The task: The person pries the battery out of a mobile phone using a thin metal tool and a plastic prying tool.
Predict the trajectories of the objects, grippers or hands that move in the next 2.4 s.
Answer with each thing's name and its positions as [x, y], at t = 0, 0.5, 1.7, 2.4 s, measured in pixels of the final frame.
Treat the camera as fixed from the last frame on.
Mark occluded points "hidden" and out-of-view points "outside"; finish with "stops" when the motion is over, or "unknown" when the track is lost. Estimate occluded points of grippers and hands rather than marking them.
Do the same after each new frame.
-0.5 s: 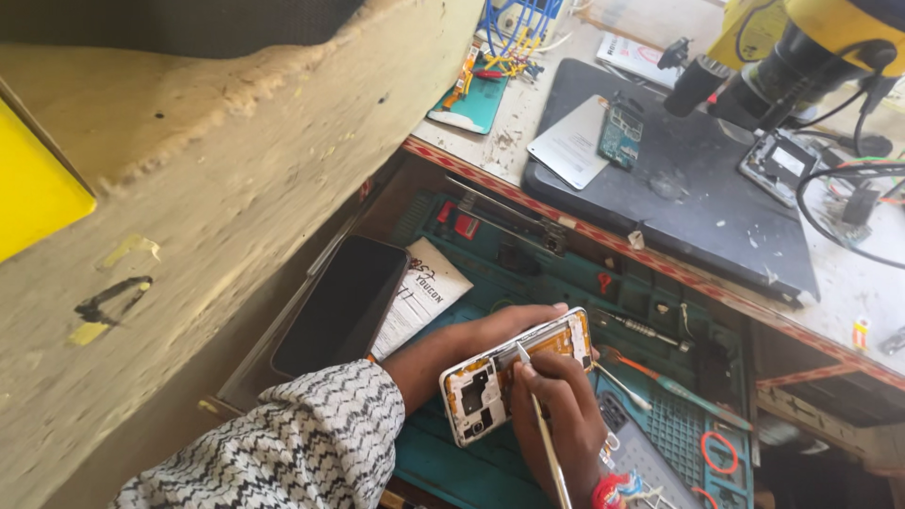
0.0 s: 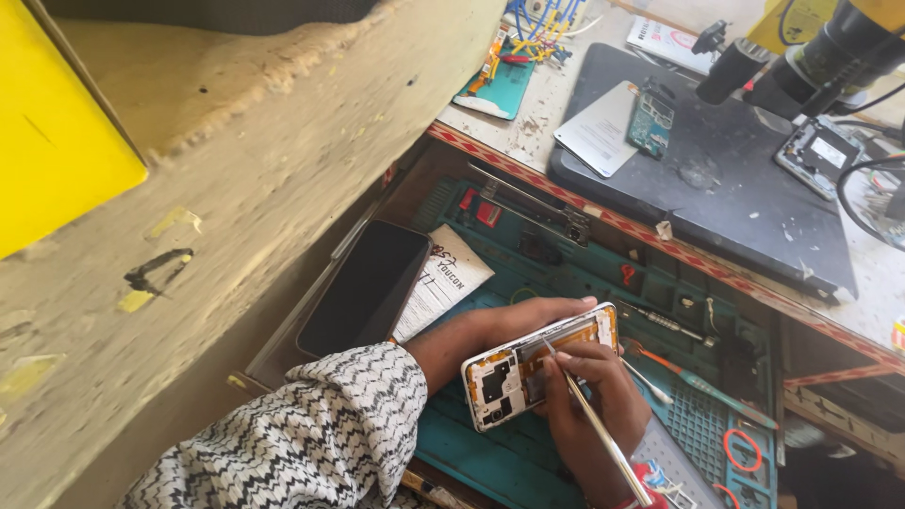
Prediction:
thin metal blade tool: [595, 424] [584, 419] [583, 405] [582, 413]

